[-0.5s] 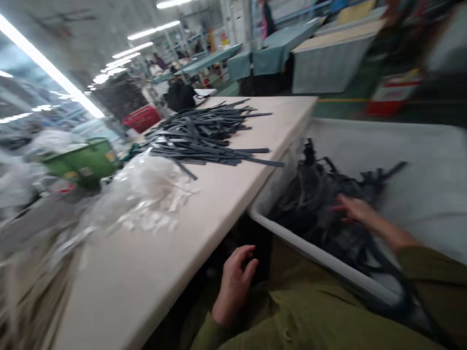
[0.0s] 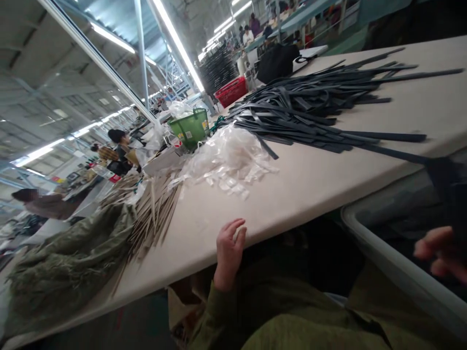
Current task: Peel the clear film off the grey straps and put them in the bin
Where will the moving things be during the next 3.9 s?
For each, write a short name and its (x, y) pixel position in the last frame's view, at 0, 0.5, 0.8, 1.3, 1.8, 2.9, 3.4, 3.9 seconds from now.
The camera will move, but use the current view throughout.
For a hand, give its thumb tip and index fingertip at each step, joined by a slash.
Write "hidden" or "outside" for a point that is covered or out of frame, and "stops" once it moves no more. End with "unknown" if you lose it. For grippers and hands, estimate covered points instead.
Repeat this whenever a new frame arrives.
grey straps: hidden hidden (362, 225) (358, 227) (281, 201) (310, 240) (295, 245) (293, 240)
clear film sleeve: hidden hidden hidden (238, 190) (256, 207) (256, 202) stops
left hand: (243, 228)/(245, 223) (200, 222)/(192, 219) (194, 204)/(198, 212) (249, 202)/(251, 204) (262, 224)/(267, 218) (262, 204)/(263, 209) stops

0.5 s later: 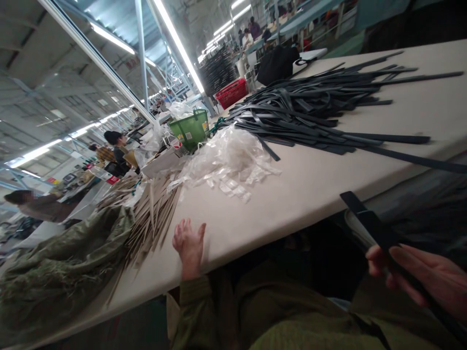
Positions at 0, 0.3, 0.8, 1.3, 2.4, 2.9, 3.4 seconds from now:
grey straps: hidden (372, 230) (367, 231) (285, 204) (317, 245) (301, 250) (299, 245)
clear film sleeve: hidden hidden (240, 192) (259, 210) (259, 204) stops
left hand: (200, 225)/(193, 222) (195, 206)/(199, 215) (252, 205)/(253, 207) (266, 227)/(271, 222) (266, 207)/(266, 212) stops

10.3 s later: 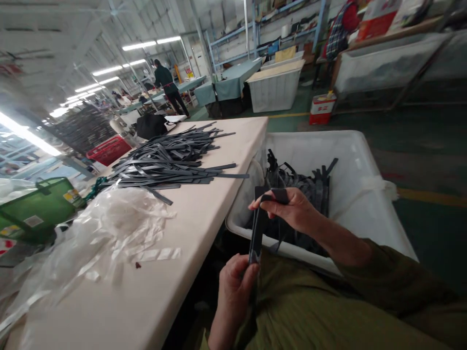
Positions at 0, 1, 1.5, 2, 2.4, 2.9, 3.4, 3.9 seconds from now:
grey straps: (258, 228) (314, 224) (280, 244) hidden hidden hidden hidden hidden
grey strap: hidden hidden hidden (266, 207) (229, 257) (190, 262) (194, 254) (210, 272)
clear film sleeve: (161, 255) (161, 255) (161, 255) (161, 255) (172, 257) (187, 274) (194, 263) (185, 258)
left hand: (254, 263)/(258, 262) (241, 273)/(237, 263) (239, 274)/(237, 261) (191, 257)/(185, 247) (187, 273)/(192, 269) (194, 297)/(195, 287) (203, 279)/(210, 281) (188, 265)/(195, 264)
right hand: (259, 201)/(253, 206) (310, 195)/(313, 196) (296, 186)/(297, 198) (265, 206)/(268, 236) (215, 252)/(223, 269) (182, 283)/(193, 282) (187, 269)/(196, 270) (201, 291)/(220, 303)

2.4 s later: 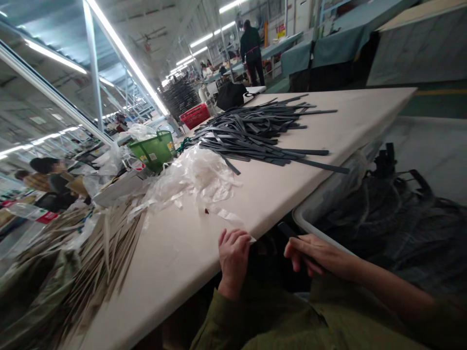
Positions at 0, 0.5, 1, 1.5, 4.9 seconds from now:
grey strap: (301, 251) (255, 232) (261, 228) (275, 252) (295, 256)
clear film sleeve: (232, 220) (244, 240) (252, 235) (246, 227) (243, 223)
left hand: (247, 240)/(252, 239) (253, 263)/(257, 256) (266, 253)/(270, 259) (257, 235)/(259, 237) (312, 263)/(319, 264)
right hand: (287, 237)/(287, 257) (246, 246)/(253, 250) (253, 237)/(259, 242) (264, 263)/(276, 284) unknown

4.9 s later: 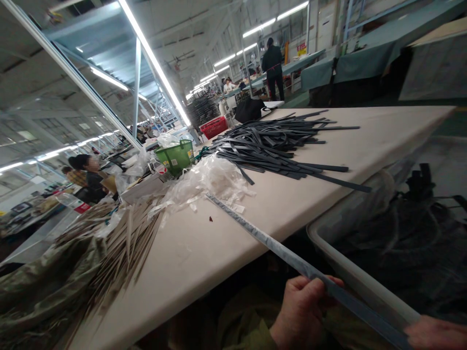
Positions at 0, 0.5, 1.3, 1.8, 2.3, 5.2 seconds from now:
grey strap: (306, 270) (295, 262) (314, 267) (350, 281) outside hidden
clear film sleeve: (255, 232) (273, 247) (311, 266) (337, 308) (434, 306) hidden
left hand: (325, 278)/(333, 282) (312, 276)/(321, 270) (311, 270)/(316, 267) (354, 268)/(351, 254) (380, 305)/(370, 279) (247, 282)/(246, 273)

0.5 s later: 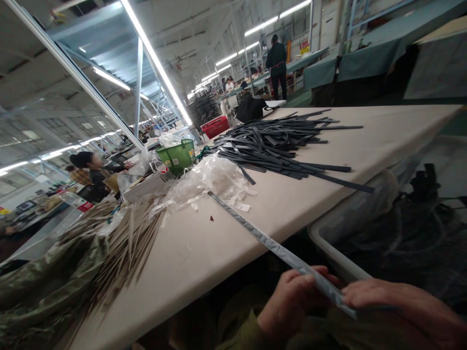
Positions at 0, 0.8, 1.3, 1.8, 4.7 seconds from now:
grey strap: (296, 262) (315, 268) (350, 282) outside hidden
clear film sleeve: (274, 247) (312, 266) (337, 309) (435, 308) hidden
left hand: (313, 276)/(321, 270) (311, 270)/(317, 267) (354, 269)/(352, 255) (381, 306)/(371, 280) (247, 282)/(246, 272)

